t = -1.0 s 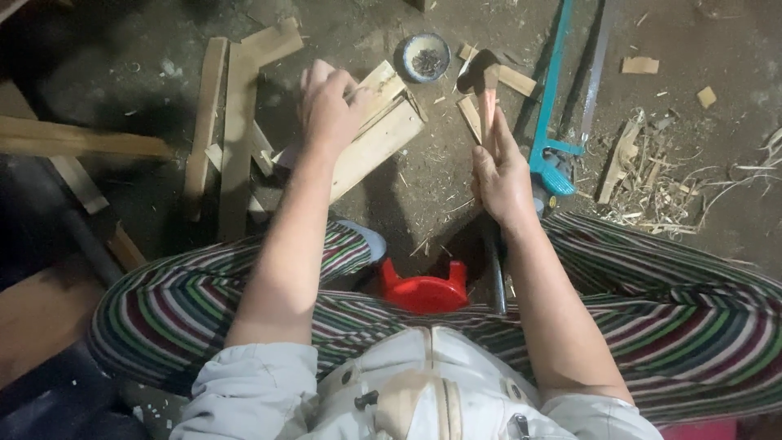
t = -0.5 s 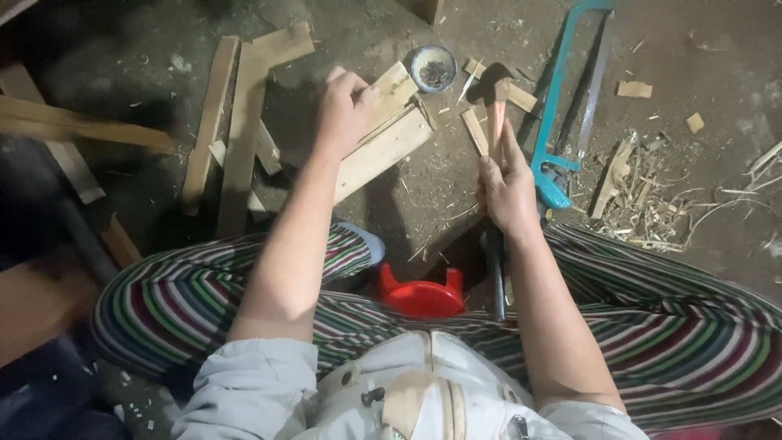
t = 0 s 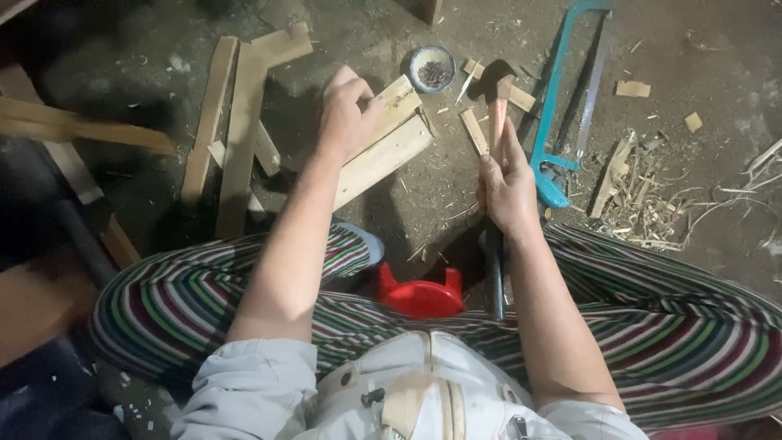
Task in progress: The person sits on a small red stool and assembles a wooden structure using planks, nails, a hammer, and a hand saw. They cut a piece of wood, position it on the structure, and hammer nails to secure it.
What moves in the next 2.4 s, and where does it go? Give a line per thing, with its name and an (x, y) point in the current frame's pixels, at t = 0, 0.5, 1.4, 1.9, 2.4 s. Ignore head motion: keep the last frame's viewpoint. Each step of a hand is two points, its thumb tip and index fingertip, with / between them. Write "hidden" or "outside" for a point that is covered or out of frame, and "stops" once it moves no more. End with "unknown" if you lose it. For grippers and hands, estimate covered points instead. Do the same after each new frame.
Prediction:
hammer with wooden handle: (497, 134) (457, 131) (426, 132) (507, 152) (502, 162)
pale wooden plank: (375, 115) (381, 118) (378, 123) (369, 143) (369, 143)
left hand: (374, 101)/(366, 110) (370, 101)/(369, 104) (370, 104)/(370, 91) (273, 119)/(261, 138) (312, 166)/(320, 184)
right hand: (486, 160)/(509, 120) (457, 177)/(465, 111) (444, 187)/(432, 128) (494, 172)/(515, 132) (493, 174)/(510, 156)

